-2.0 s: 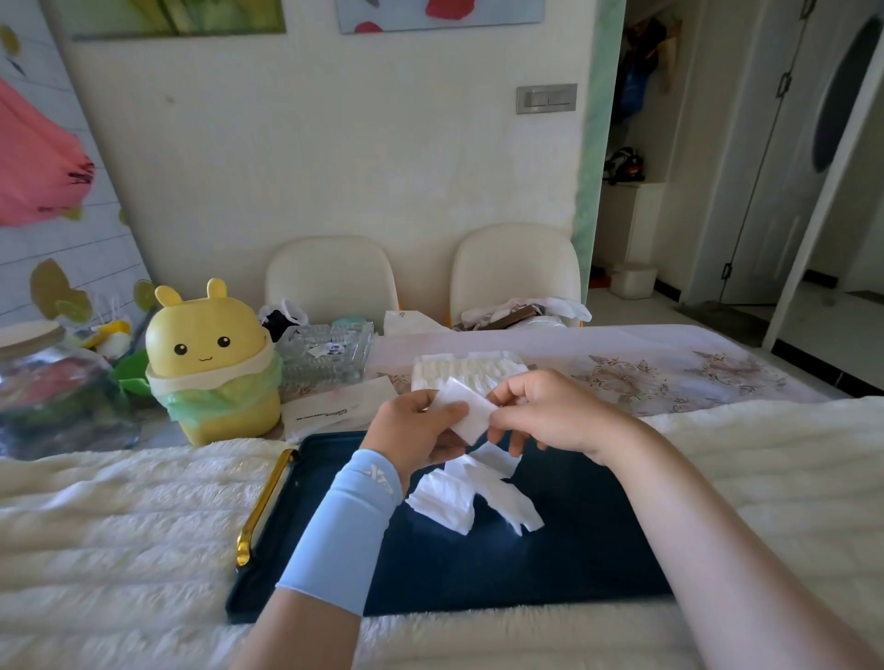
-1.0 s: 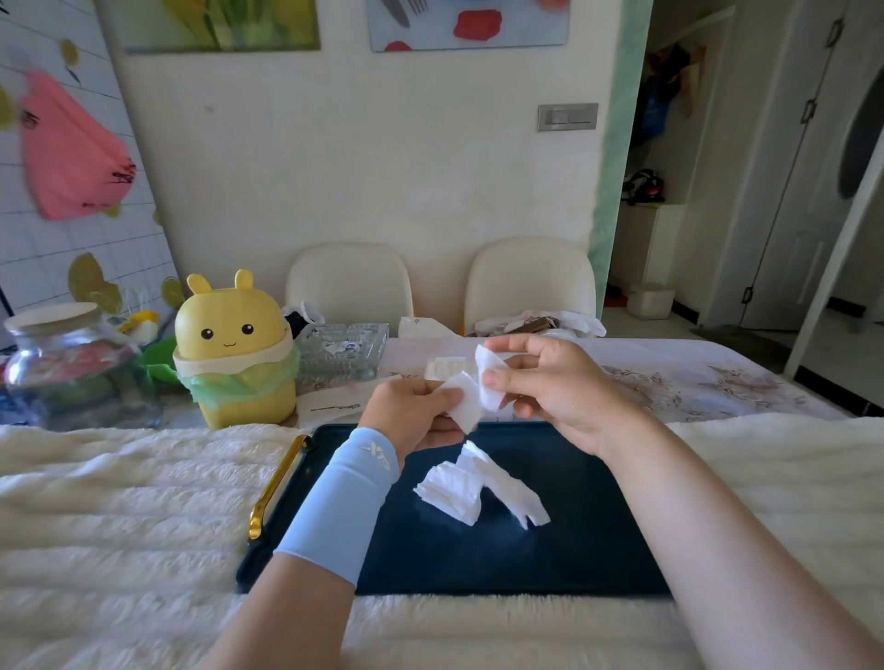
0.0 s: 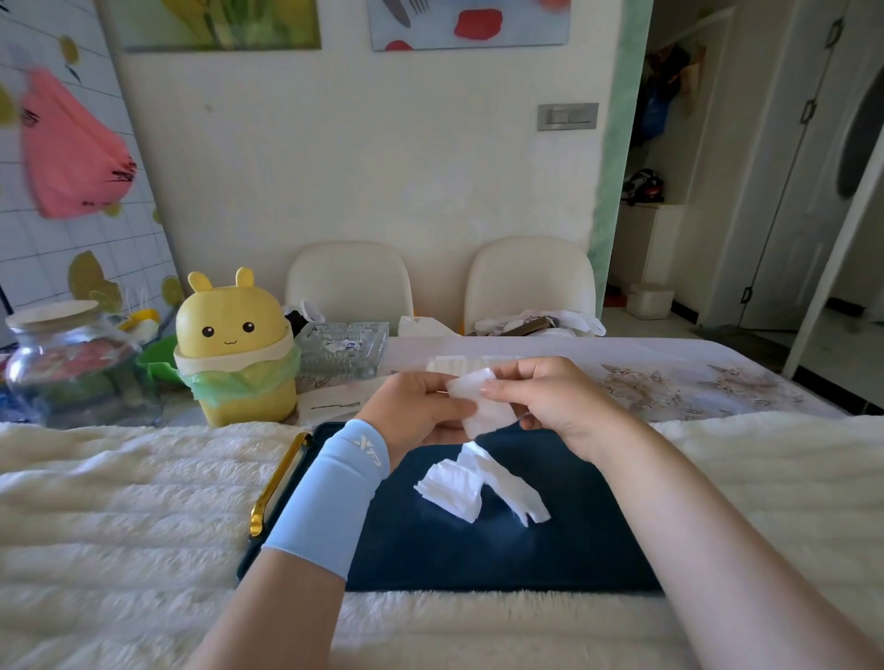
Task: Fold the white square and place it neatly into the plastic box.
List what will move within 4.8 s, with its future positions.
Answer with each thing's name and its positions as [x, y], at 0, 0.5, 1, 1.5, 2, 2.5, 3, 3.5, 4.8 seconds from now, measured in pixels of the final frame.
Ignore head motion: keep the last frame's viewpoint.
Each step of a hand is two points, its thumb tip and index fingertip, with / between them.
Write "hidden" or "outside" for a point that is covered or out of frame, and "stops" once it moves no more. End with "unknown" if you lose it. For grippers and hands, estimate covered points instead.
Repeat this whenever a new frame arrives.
stack of white cotton squares: [479, 405] [447, 398] [442, 395] [463, 399] [458, 393] [456, 402] [457, 400] [467, 406] [426, 393]
white cotton square: [478, 460] [474, 460] [486, 387] [474, 392] [458, 391] hidden hidden hidden hidden
white cotton square: [521, 497] [521, 497] [521, 497] [521, 497] [521, 497] [520, 498] [505, 456] [491, 411] hidden
left hand: [472, 406]/[478, 393] [429, 389]/[436, 389] [428, 389]/[437, 390] [453, 386]/[467, 388] [458, 406]/[459, 391] [451, 410]/[449, 395] [448, 403]/[450, 389] [467, 402]/[481, 401] [426, 403]/[427, 390]
right hand: [477, 389]/[478, 381] [486, 452]/[496, 468] [493, 395]/[485, 382] [473, 394]/[486, 395] [496, 407]/[503, 404] [519, 477]/[520, 479] [522, 440]/[505, 452] [503, 391]/[485, 401] [466, 457]/[439, 442]

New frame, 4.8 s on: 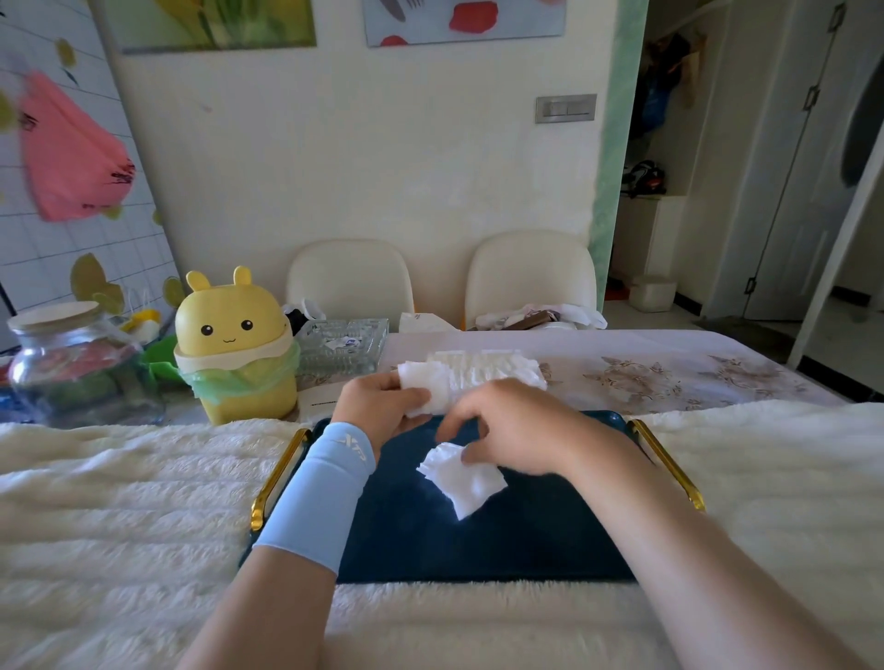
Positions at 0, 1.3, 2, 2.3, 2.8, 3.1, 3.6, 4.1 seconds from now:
stack of white cotton squares: [424, 387] [476, 393] [423, 389] [440, 392] [469, 396] [477, 400] [488, 397] [552, 316]
white cotton square: [466, 481] [482, 390] hidden hidden hidden hidden hidden hidden
white cotton square: hidden [461, 462] [465, 455] [490, 374] [479, 392] [477, 399] hidden hidden
left hand: [425, 397]/[425, 383] [475, 404]/[483, 384] [411, 382]/[411, 380] [429, 386]/[430, 385] [458, 367]/[472, 384] [469, 398]/[475, 391] [485, 416]/[476, 377] [531, 351]/[542, 350]
right hand: [465, 449]/[437, 435] [475, 358]/[481, 364] [467, 461]/[466, 438] [488, 381]/[486, 374] [473, 408]/[490, 377] [482, 389]/[483, 358] [490, 397]/[484, 387] [554, 307]/[559, 316]

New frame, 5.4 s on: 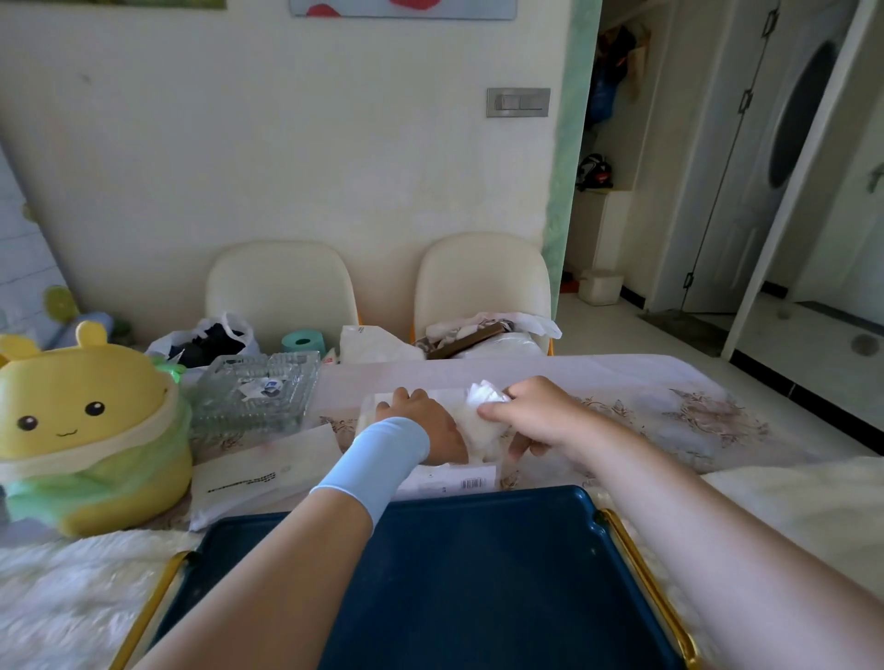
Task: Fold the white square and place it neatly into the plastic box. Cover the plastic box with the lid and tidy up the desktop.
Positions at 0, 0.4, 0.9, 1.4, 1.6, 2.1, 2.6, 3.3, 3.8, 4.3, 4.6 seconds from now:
stack of white cotton squares: [486, 412] [476, 433] hidden hidden hidden hidden hidden hidden hidden hidden hidden
translucent plastic box lid: hidden hidden hidden hidden hidden hidden [431, 398] [428, 423] [424, 436] [419, 436] [443, 433]
left hand: [466, 444]/[444, 431] [471, 452]/[447, 434] [482, 449]/[469, 447] [423, 428]/[419, 398] [419, 431]/[412, 397] [408, 429]/[400, 398] [381, 377]/[375, 395] [353, 374]/[383, 411] [401, 472]/[402, 431] [397, 458]/[395, 430] [272, 456]/[277, 441]
right hand: [482, 409]/[504, 418] [485, 449]/[508, 430] [478, 443]/[506, 433] [474, 387]/[493, 396] [428, 429]/[446, 410] [423, 431]/[426, 400] [478, 391]/[478, 397] [514, 404]/[467, 406] [447, 458]/[431, 416] [432, 465]/[427, 419] [322, 433]/[301, 431]

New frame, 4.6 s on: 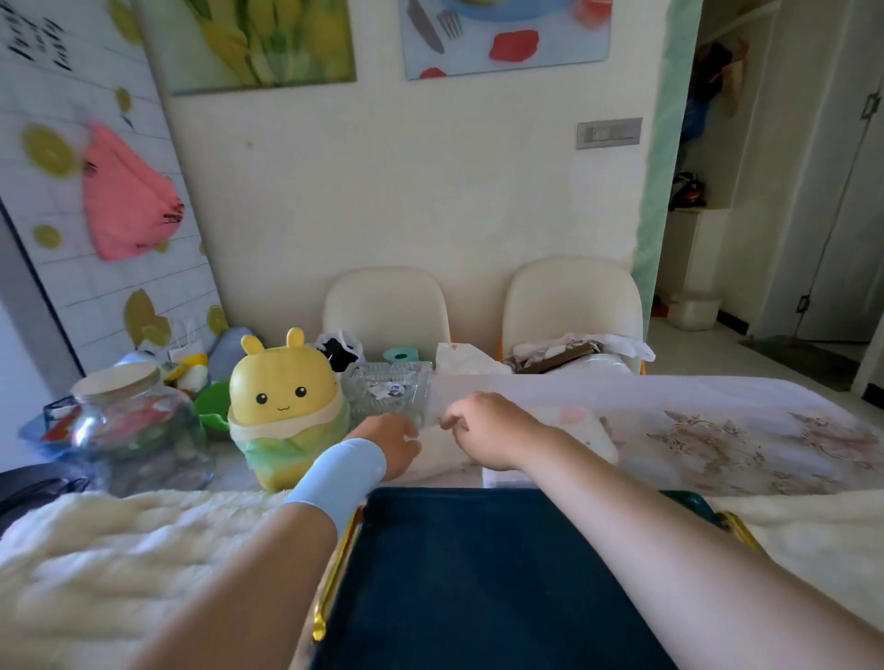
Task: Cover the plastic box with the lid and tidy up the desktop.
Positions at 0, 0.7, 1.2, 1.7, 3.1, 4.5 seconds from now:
yellow bunny-face bin lid: [283, 384] [283, 384] [289, 375] [282, 364] [265, 365] [274, 366]
white printed wrapper: [432, 455] [432, 455] [432, 455] [432, 455] [372, 401] hidden
left hand: [417, 441]/[417, 431] [386, 451]/[398, 428] [268, 368]/[268, 360] [318, 356]/[328, 335] [371, 385]/[374, 369] [265, 393]/[276, 413]
right hand: [463, 423]/[441, 422] [426, 474]/[421, 435] [332, 386]/[302, 360] [372, 379]/[357, 370] [392, 406]/[380, 365] [279, 407]/[308, 432]

